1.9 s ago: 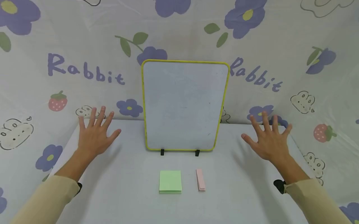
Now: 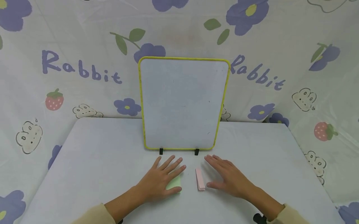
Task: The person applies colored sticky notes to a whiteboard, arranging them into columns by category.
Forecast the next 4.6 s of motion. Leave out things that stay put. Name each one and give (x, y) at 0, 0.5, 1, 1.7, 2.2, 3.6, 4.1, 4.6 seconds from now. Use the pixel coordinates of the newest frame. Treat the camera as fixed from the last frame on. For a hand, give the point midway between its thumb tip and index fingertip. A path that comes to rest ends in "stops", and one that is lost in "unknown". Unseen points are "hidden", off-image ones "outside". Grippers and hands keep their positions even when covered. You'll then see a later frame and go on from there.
narrow pink sticky note: (200, 179) (200, 179) (200, 179) (200, 179) (199, 178) (198, 176) (199, 173) (198, 170)
left hand: (186, 171) (192, 181) (196, 184) (196, 184) (196, 185) (197, 183) (198, 183) (199, 181)
right hand: (207, 166) (203, 172) (202, 173) (204, 179) (203, 176) (201, 175) (201, 168) (201, 167)

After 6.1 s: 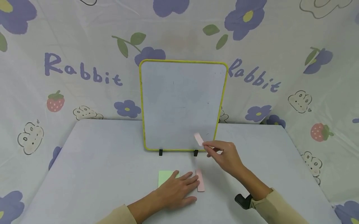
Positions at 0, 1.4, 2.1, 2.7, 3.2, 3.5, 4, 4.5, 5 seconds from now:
narrow pink sticky note: (199, 139) (205, 92) (204, 92) (204, 93) stops
left hand: (200, 183) (200, 182) (200, 181) (194, 113) (202, 99) stops
right hand: (204, 144) (207, 101) stops

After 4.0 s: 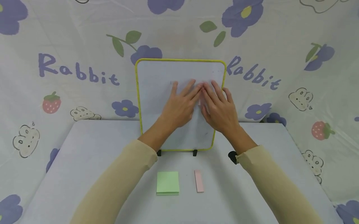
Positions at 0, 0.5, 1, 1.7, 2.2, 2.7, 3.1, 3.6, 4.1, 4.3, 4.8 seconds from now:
left hand: (199, 99) (199, 98) (200, 100) (200, 104) (195, 115) (191, 154) (191, 171) (194, 178) stops
right hand: (204, 97) (204, 97) (204, 100) (204, 103) (207, 114) (202, 153) (201, 171) (201, 179) stops

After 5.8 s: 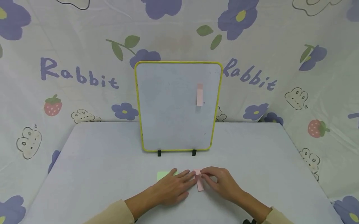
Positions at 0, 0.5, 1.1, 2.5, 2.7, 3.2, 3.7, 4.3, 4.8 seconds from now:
narrow pink sticky note: (198, 172) (199, 170) (202, 146) (199, 118) stops
left hand: (195, 179) (196, 180) (196, 179) (195, 179) (195, 179) (196, 179) (195, 159) (196, 124) (196, 122)
right hand: (202, 169) (205, 163) (208, 147) (202, 126) stops

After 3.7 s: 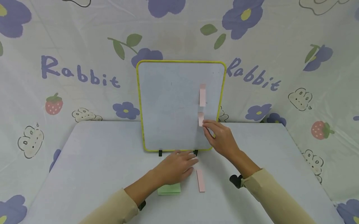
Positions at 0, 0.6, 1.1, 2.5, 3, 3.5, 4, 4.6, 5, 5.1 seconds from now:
left hand: (197, 159) (198, 125) (198, 123) (198, 128) (197, 130) (177, 146) (162, 166) (159, 179) stops
right hand: (204, 126) (204, 125) (203, 126) (205, 127) (204, 128) (198, 151) (185, 173) (182, 181) stops

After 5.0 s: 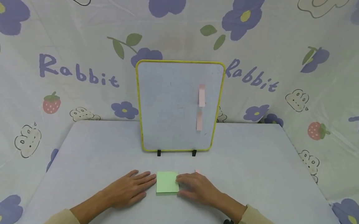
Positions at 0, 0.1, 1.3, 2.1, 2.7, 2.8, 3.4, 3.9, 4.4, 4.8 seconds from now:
square green sticky note: (168, 182) (168, 182) (167, 182) (167, 178) (167, 177) (167, 177) (168, 172) (168, 168) (167, 165) (168, 163)
right hand: (181, 180) (181, 181) (181, 178) (180, 171) (179, 169) (180, 169) (181, 164) (181, 160) (180, 158) (181, 156)

